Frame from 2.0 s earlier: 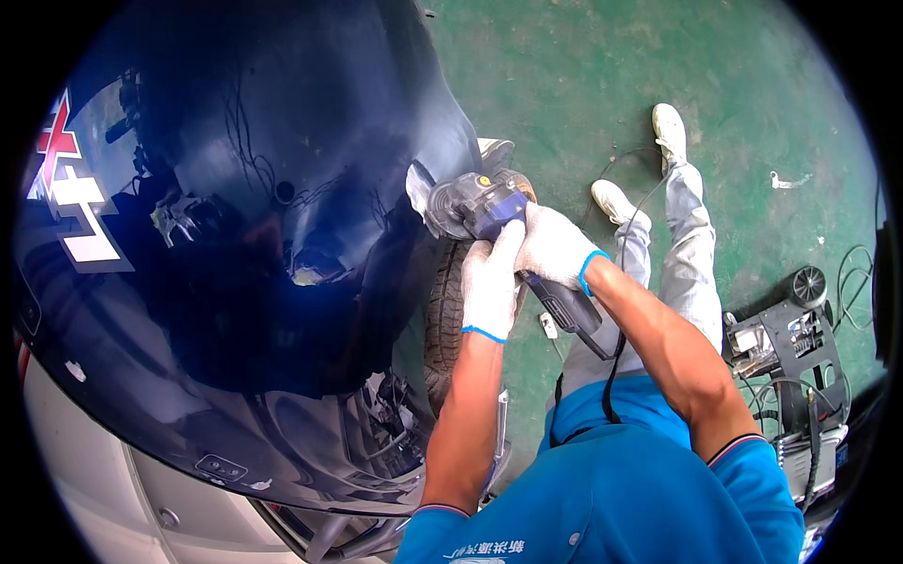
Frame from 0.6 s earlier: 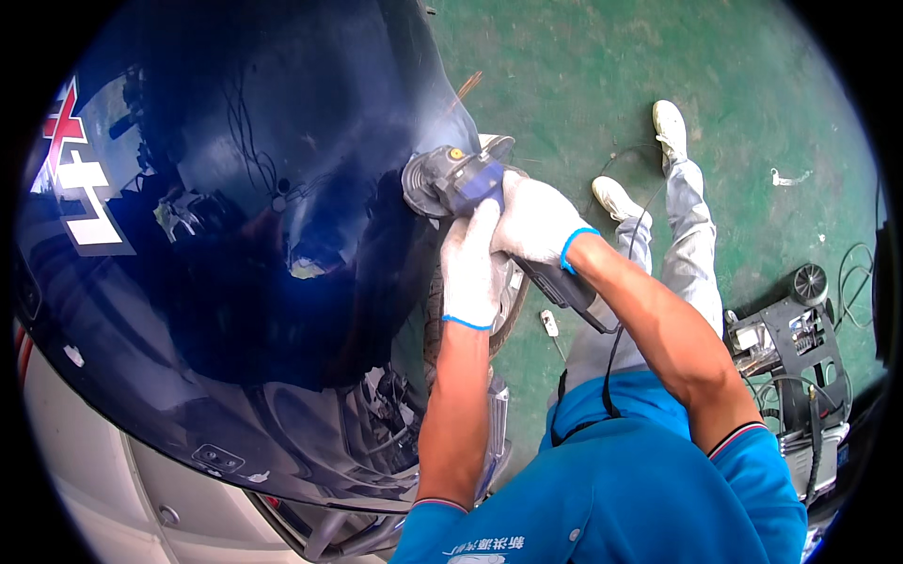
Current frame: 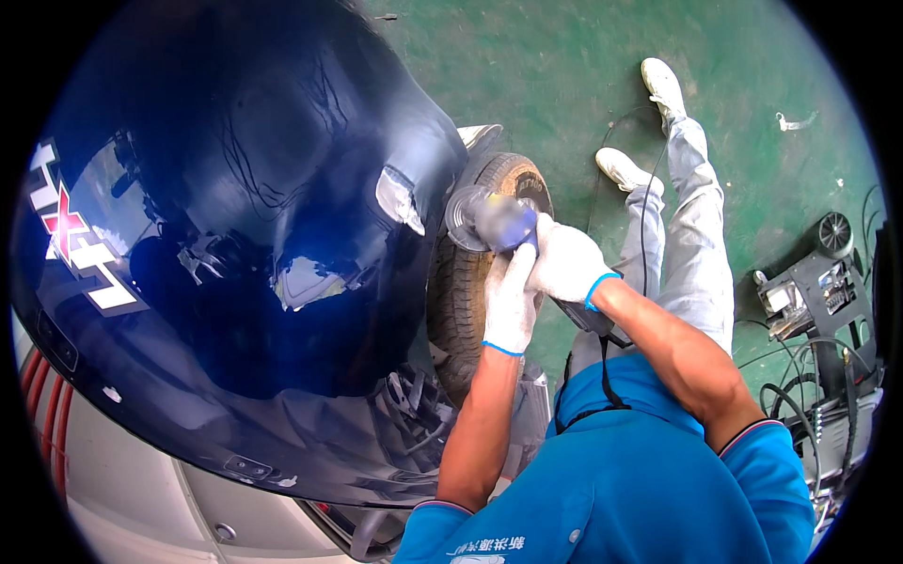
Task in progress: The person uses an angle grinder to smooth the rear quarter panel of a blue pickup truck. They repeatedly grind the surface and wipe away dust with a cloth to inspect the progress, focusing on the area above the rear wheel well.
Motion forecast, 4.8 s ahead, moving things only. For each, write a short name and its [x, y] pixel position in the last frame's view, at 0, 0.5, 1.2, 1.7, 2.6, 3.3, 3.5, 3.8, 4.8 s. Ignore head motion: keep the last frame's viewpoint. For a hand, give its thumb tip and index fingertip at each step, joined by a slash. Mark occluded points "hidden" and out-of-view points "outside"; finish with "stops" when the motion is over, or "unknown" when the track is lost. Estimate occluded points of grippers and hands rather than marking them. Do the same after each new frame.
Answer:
blue and gray angle grinder: [518, 234] [479, 223] [494, 229] [480, 214] [491, 242] [491, 227] [495, 238] [507, 242] [647, 158]
left hand: [524, 246]/[525, 228] [483, 232]/[494, 215] [498, 237]/[505, 225] [488, 221]/[492, 222] [500, 255]/[503, 240] [496, 243]/[505, 231] [497, 250]/[505, 239] [505, 268]/[504, 254] [413, 265]/[411, 215]
right hand: [524, 260]/[542, 238] [493, 248]/[506, 232] [505, 253]/[519, 237] [485, 250]/[495, 232] [501, 273]/[510, 242] [503, 264]/[515, 237] [503, 268]/[516, 243] [516, 273]/[532, 241] [624, 161]/[631, 150]

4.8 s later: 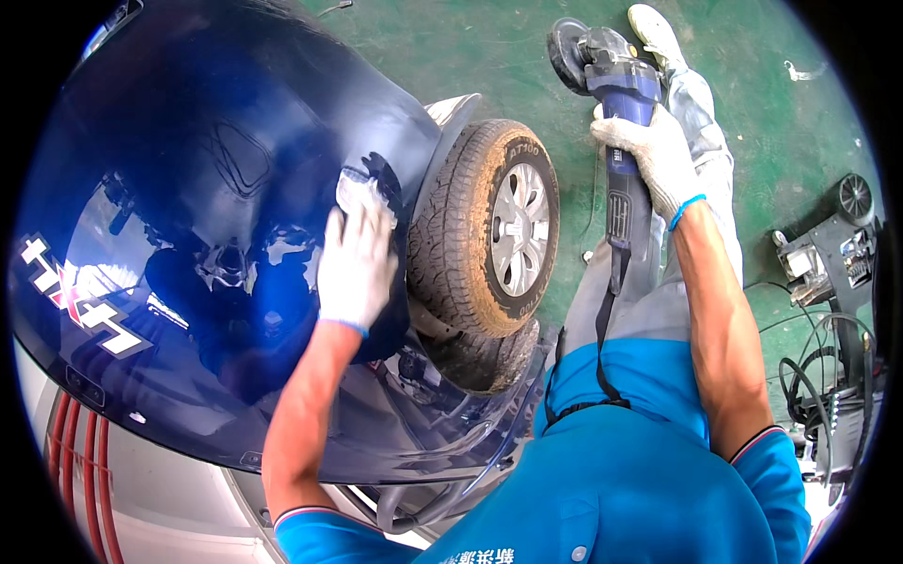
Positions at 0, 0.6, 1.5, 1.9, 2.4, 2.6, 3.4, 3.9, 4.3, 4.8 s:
blue and gray angle grinder: [626, 120] [617, 132] [486, 218] [471, 209] [477, 216] [475, 209] [470, 215] [475, 232] [472, 214] [475, 213]
left hand: [392, 261]/[381, 212] [426, 260]/[414, 213] [493, 239]/[509, 224] [481, 224]/[490, 208] [483, 227]/[494, 210] [483, 226]/[492, 207] [480, 232]/[486, 214] [484, 242]/[489, 228] [482, 230]/[489, 214] [480, 221]/[485, 207]
right hand: [597, 128]/[608, 113] [590, 145]/[602, 132] [501, 240]/[516, 220] [487, 233]/[499, 214] [492, 239]/[506, 218] [489, 235]/[503, 213] [487, 240]/[499, 215] [494, 256]/[507, 230] [486, 240]/[503, 215] [485, 241]/[496, 209]

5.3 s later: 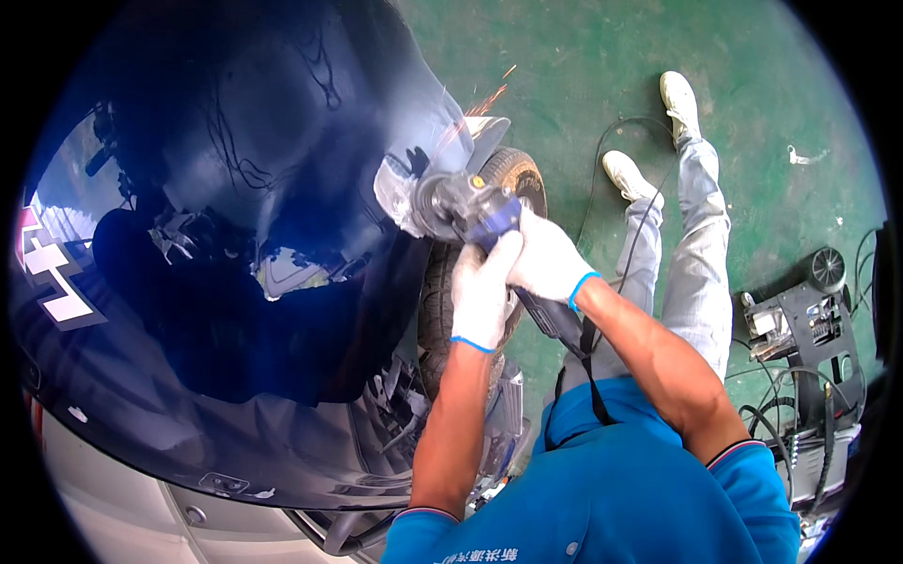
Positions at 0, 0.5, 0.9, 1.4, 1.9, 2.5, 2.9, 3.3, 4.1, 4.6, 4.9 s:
blue and gray angle grinder: [499, 226] [504, 225] [500, 209] [509, 221] [510, 253] [514, 247] [508, 259] [514, 250] [679, 153] [729, 118] [731, 97]
left hand: [513, 238]/[510, 219] [517, 235]/[517, 222] [515, 228]/[510, 212] [520, 236]/[520, 223] [523, 269]/[516, 248] [525, 267]/[522, 245] [520, 275]/[511, 250] [527, 274]/[522, 250] [446, 190]/[443, 144] [478, 184]/[462, 155] [614, 178]/[600, 177]
right hand: [500, 255]/[514, 228] [507, 255]/[521, 228] [504, 243]/[517, 219] [514, 253]/[530, 229] [514, 287]/[529, 252] [516, 278]/[529, 243] [515, 280]/[524, 249] [516, 284]/[534, 245] [663, 154]/[664, 143] [718, 116]/[716, 123] [720, 89]/[714, 97]

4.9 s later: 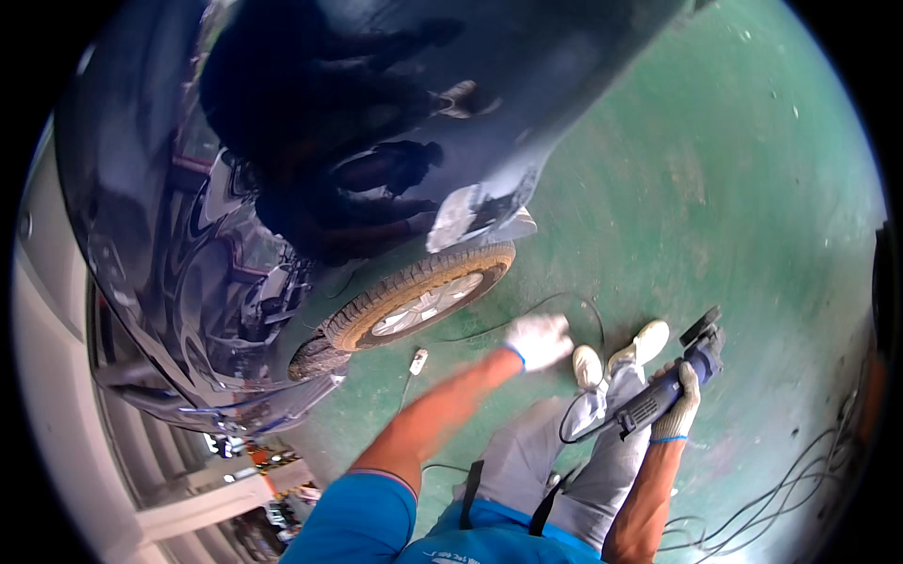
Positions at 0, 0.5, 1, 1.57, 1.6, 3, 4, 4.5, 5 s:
blue and gray angle grinder: [687, 374] [677, 316] [675, 233] [672, 234] [673, 233] [683, 244] [677, 244] [623, 251] [586, 237]
left hand: [568, 339]/[558, 327] [609, 338]/[599, 314] [511, 192]/[481, 175] [500, 197]/[467, 182] [505, 196]/[473, 181] [499, 198]/[488, 173] [540, 231]/[530, 207] [628, 272]/[628, 246] [599, 255]/[601, 223]
right hand: [686, 365]/[677, 362] [683, 302]/[669, 303] [674, 217]/[665, 222] [672, 219]/[662, 215] [673, 218]/[662, 215] [682, 238]/[671, 239] [672, 243]/[666, 243] [611, 264]/[622, 233] [594, 252]/[591, 221]

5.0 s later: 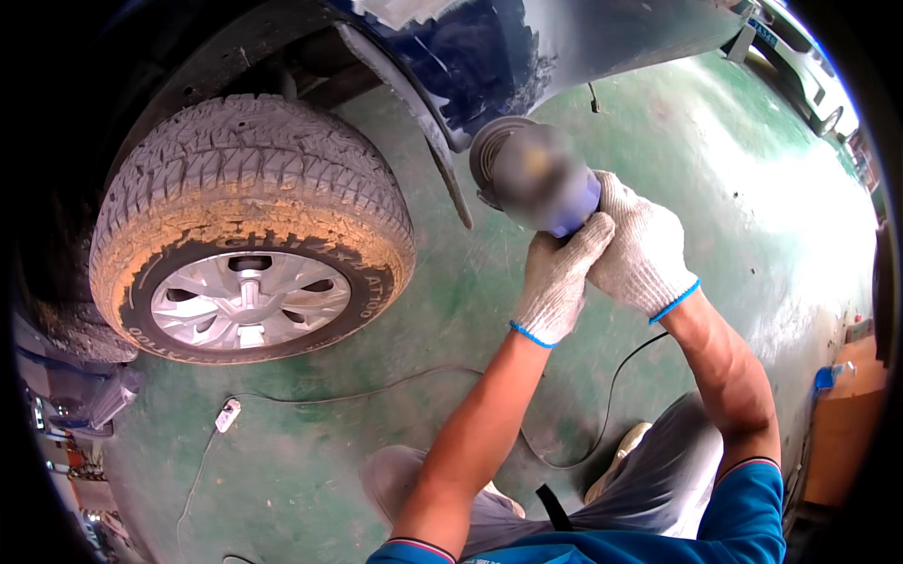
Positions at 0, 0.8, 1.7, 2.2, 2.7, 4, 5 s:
blue and gray angle grinder: [573, 204] [572, 177] [576, 175] [582, 172] [583, 172] [568, 179] [591, 175]
left hand: [606, 218]/[596, 193] [605, 191]/[593, 169] [609, 187]/[600, 173] [619, 186]/[603, 170] [619, 186]/[603, 170] [603, 189]/[588, 172] [621, 187]/[597, 180]
right hand: [577, 237]/[586, 182] [582, 216]/[594, 176] [585, 209]/[602, 180] [583, 203]/[598, 172] [580, 199]/[595, 173] [572, 203]/[589, 181] [581, 205]/[588, 164]

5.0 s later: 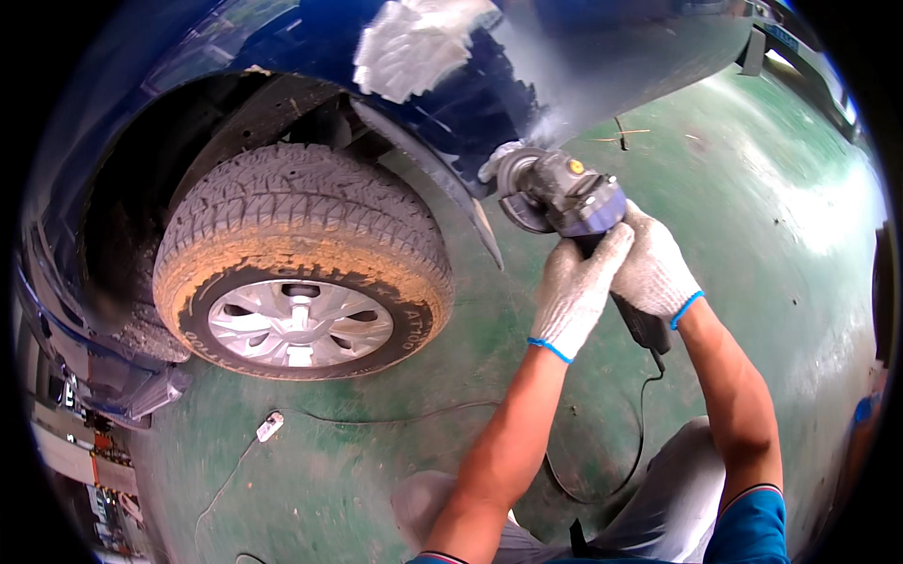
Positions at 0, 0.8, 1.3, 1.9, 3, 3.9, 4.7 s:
blue and gray angle grinder: [598, 219] [642, 214] [654, 248] [595, 271] [586, 236] [583, 232] [576, 236]
left hand: [622, 229]/[608, 223] [657, 248]/[647, 248] [667, 267]/[654, 268] [618, 285]/[605, 265] [609, 250]/[604, 205] [598, 250]/[606, 198] [588, 257]/[605, 202]
right hand: [588, 249]/[597, 207] [660, 228]/[657, 220] [662, 260]/[653, 247] [594, 300]/[610, 279] [617, 257]/[601, 201] [621, 250]/[601, 200] [612, 245]/[606, 212]

